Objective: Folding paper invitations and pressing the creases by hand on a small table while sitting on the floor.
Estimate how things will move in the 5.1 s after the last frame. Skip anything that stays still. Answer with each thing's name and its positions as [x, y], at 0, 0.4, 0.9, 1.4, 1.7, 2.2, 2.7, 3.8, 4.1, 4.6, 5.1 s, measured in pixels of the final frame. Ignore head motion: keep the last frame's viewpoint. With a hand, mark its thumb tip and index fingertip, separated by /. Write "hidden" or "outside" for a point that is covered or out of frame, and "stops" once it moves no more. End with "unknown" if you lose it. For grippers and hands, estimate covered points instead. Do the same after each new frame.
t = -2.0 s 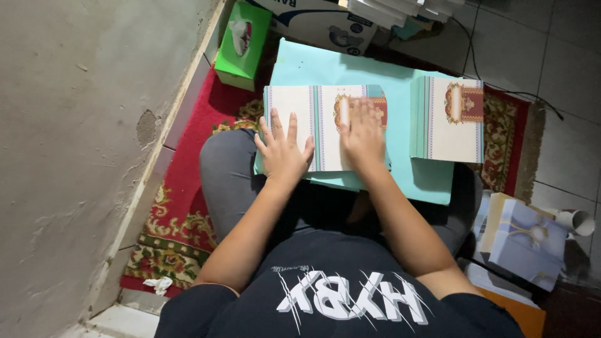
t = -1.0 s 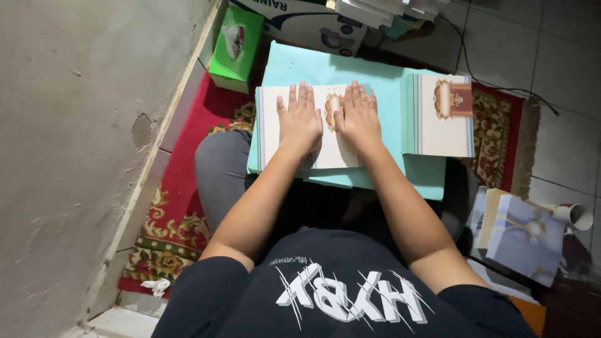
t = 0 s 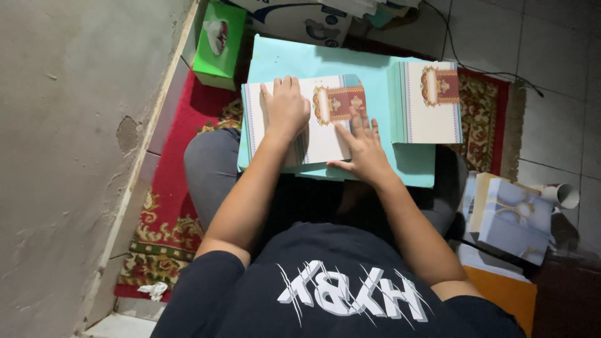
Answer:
stack of unfolded invitations: [305, 122] [306, 121] [303, 116] [309, 116] [313, 109] [321, 113] [320, 104] [313, 121] [312, 121] [311, 123] [311, 126]
left hand: [302, 100]/[295, 81] [306, 101]/[299, 84] [278, 118]/[238, 98] [257, 109]/[250, 90] [251, 100]/[240, 83] [267, 104]/[259, 81] [273, 107]/[255, 92] [321, 130]/[320, 108] [319, 131]/[319, 106] [319, 127]/[314, 103] [324, 118]/[313, 94]
right hand: [326, 170]/[335, 125] [328, 169]/[333, 116] [335, 153]/[353, 115] [356, 118]/[372, 101] [377, 101]/[384, 88] [379, 107]/[411, 73] [375, 116]/[378, 103] [348, 123]/[356, 122] [354, 136]/[369, 110] [329, 116]/[341, 92] [329, 115]/[341, 90]

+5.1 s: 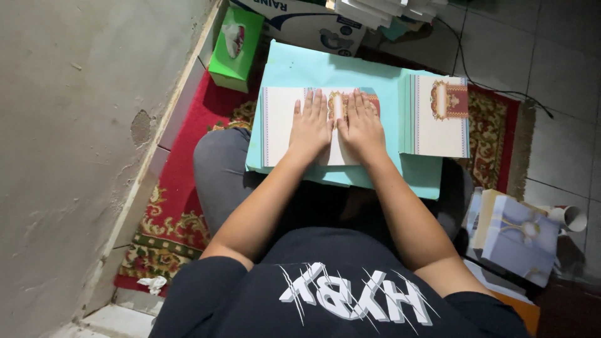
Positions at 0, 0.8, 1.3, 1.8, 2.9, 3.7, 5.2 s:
cream invitation with maroon ornament: [440, 116] [440, 116] [440, 116] [440, 116] [436, 110] [330, 123] [332, 125]
left hand: [333, 120]/[324, 97] [332, 120]/[321, 96] [331, 132]/[320, 107] [331, 133]/[323, 108] [324, 135]/[317, 109] [328, 131]/[330, 125] [284, 132]/[281, 126]
right hand: [339, 118]/[352, 95] [337, 118]/[350, 95] [336, 119]/[349, 95] [336, 119]/[349, 96] [416, 136]/[465, 130] [325, 158]/[335, 156] [388, 147]/[398, 120]

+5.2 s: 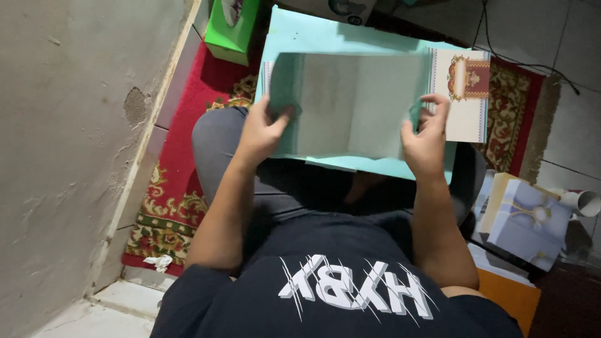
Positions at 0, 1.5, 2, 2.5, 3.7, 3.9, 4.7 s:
cream invitation with maroon ornament: [349, 105] [329, 100] [327, 101] stops
left hand: [292, 109]/[289, 102] [281, 113]/[258, 84] [310, 119]/[272, 86] [313, 117]/[276, 86] [328, 94]/[318, 64] stops
right hand: [405, 127]/[420, 98] [387, 125]/[387, 105] [386, 127]/[384, 105] [335, 132]/[336, 111] [346, 106]/[366, 76] [345, 81]/[364, 53] [347, 91]/[365, 62]

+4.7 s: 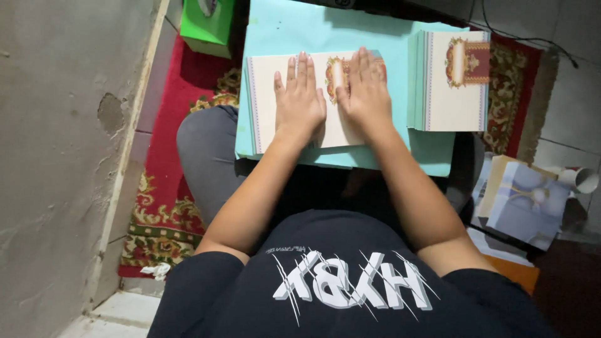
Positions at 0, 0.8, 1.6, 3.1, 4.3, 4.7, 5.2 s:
cream invitation with maroon ornament: [456, 81] [456, 81] [453, 71] [331, 86] [317, 97] stops
left hand: [320, 92]/[306, 59] [331, 58]/[317, 26] [323, 105]/[321, 75] [305, 114]/[293, 87] [314, 121]/[266, 81] [316, 123]/[273, 81] [317, 121]/[278, 82]
right hand: [340, 86]/[357, 54] [344, 110]/[360, 74] [435, 94]/[493, 71] [360, 122]/[357, 118] [356, 125]/[371, 114] [334, 91]/[346, 66] [337, 94]/[359, 63]

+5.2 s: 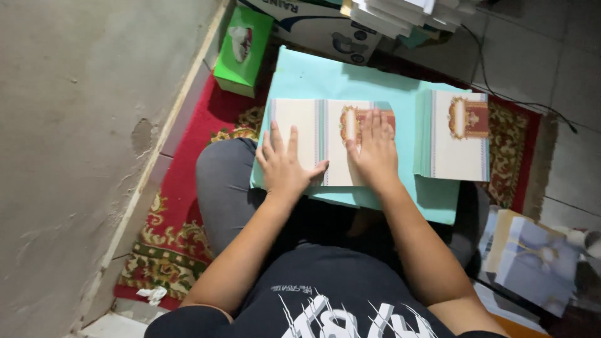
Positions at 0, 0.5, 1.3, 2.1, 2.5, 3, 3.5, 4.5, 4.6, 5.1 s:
cream invitation with maroon ornament: [460, 135] [460, 135] [460, 135] [460, 135] [460, 135] [460, 135] [460, 135] [441, 140] [387, 160] [335, 188]
left hand: [328, 164]/[294, 127] [328, 134]/[325, 107] [328, 135]/[324, 108] [328, 137]/[323, 111] [332, 121]/[319, 94] [329, 143]/[322, 116] [330, 131]/[326, 105] [345, 150]/[354, 131] [352, 155]/[360, 139] [326, 165]/[326, 144]
right hand: [347, 140]/[368, 115] [346, 157]/[362, 127] [344, 151]/[364, 122] [346, 137]/[365, 111] [340, 162]/[358, 130] [339, 161]/[357, 130] [370, 170]/[377, 144] [443, 173]/[456, 162] [411, 184]/[413, 165] [335, 200]/[343, 199]

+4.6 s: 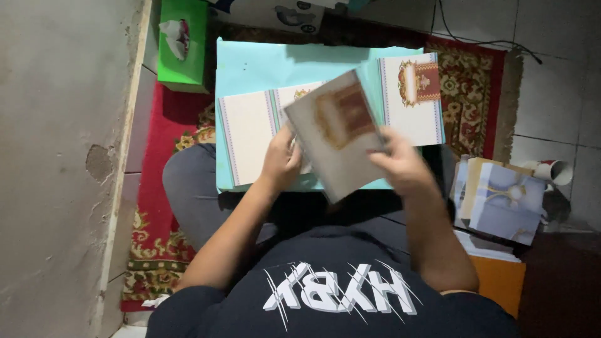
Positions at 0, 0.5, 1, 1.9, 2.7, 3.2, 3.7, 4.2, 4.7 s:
cream invitation with maroon ornament: [335, 134] [286, 171] [276, 158] [287, 130] [285, 131] [283, 131] [288, 128] [283, 129] [289, 132]
left hand: [304, 134]/[308, 116] [275, 149]/[272, 128] [270, 151]/[269, 133] [238, 143]/[222, 120] [284, 148]/[240, 119] [282, 146]/[242, 121] [296, 128]/[288, 101] [289, 138]/[280, 110] [291, 143]/[284, 115]
right hand: [367, 154]/[367, 134] [291, 182]/[298, 181] [300, 164]/[316, 164] [342, 151]/[356, 123] [311, 141]/[315, 112] [307, 149]/[319, 117] [304, 123]/[319, 92] [301, 125]/[314, 93] [309, 122]/[318, 93]

